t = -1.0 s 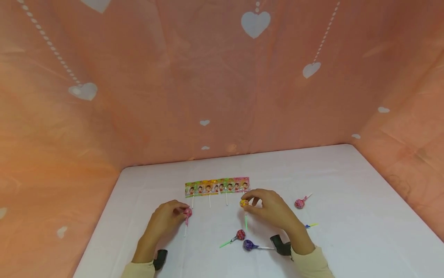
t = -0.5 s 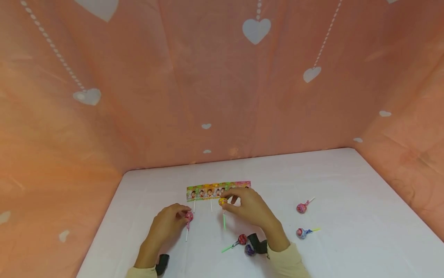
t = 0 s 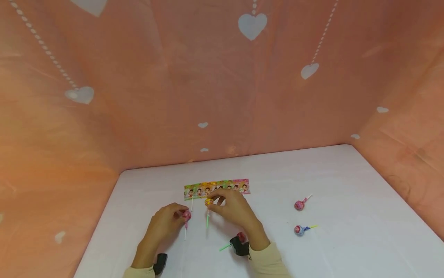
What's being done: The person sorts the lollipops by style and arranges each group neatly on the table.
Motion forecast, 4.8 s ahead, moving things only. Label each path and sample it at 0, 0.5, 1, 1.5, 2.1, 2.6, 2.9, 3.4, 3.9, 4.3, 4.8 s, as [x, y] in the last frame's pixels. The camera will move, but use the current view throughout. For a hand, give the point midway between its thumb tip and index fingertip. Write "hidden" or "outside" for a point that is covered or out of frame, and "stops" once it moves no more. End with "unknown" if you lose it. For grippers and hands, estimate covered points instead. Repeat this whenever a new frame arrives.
orange lollipop with green stick: [209, 204] [201, 209] [199, 214] stops
right hand: [205, 203] [197, 210] [196, 215] [197, 215] [197, 215] [196, 215] [198, 211] [224, 217] [235, 237] stops

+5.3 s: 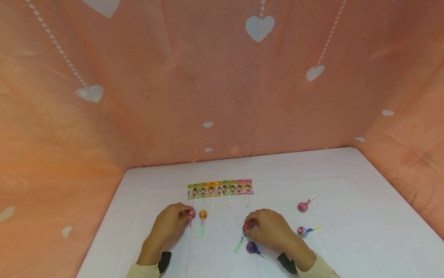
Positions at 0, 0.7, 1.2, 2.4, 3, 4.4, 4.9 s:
dark red lollipop with green stick: [247, 227] [247, 220] [247, 212] [241, 207] [236, 212] [220, 214] [216, 213]
right hand: [243, 231] [243, 221] [244, 212] [238, 207] [232, 214] [216, 214] [212, 212]

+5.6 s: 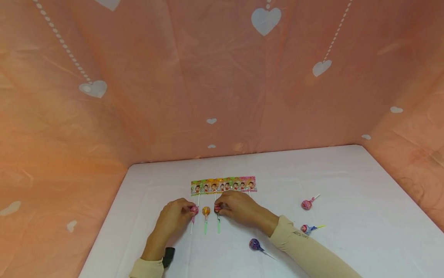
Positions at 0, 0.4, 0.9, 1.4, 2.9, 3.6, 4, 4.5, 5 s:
purple lollipop with white stick: [255, 245] [255, 245] [255, 245] [255, 245] [258, 236] [258, 219] [249, 210] [235, 208] [232, 209]
right hand: [214, 209] [222, 211] [245, 227] [251, 244] [254, 236] [255, 219] [245, 211] [232, 209] [229, 209]

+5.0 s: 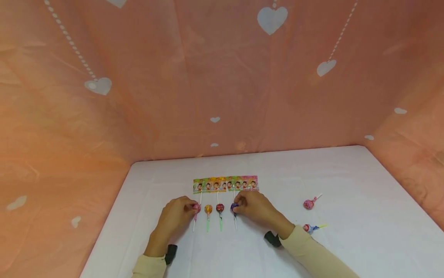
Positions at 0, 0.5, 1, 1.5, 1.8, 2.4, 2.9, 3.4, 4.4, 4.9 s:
pink lollipop with white stick: [309, 204] [309, 204] [309, 204] [309, 204] [309, 204] [307, 201] [307, 198] [307, 198] [307, 199] [310, 194]
right hand: [231, 208] [231, 209] [236, 205] [290, 198] [306, 199] [303, 201] [303, 198] [300, 197] [304, 199] [308, 194]

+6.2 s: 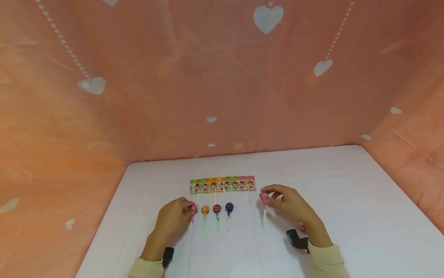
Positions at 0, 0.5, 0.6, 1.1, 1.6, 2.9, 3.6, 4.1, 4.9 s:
pink lollipop with white stick: [264, 197] [246, 202] [245, 203] [244, 205] stops
light blue lollipop with yellow stick: [303, 228] [303, 228] [303, 228] [303, 228] [303, 228] [306, 229] [304, 215] [305, 216] [306, 209]
right hand: [260, 198] [243, 203] [241, 204] [239, 207] [239, 206] [301, 231] [301, 218] [300, 217] [301, 209]

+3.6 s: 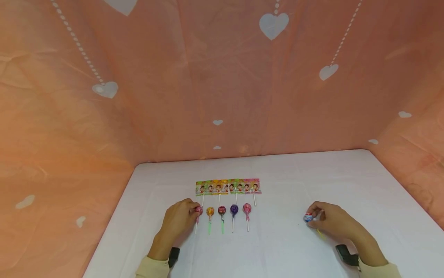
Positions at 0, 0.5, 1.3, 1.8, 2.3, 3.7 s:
light blue lollipop with yellow stick: [309, 219] [309, 219] [311, 212] [292, 208] [271, 201] [259, 210]
right hand: [305, 221] [304, 220] [306, 212] [288, 207] [266, 201] [256, 210]

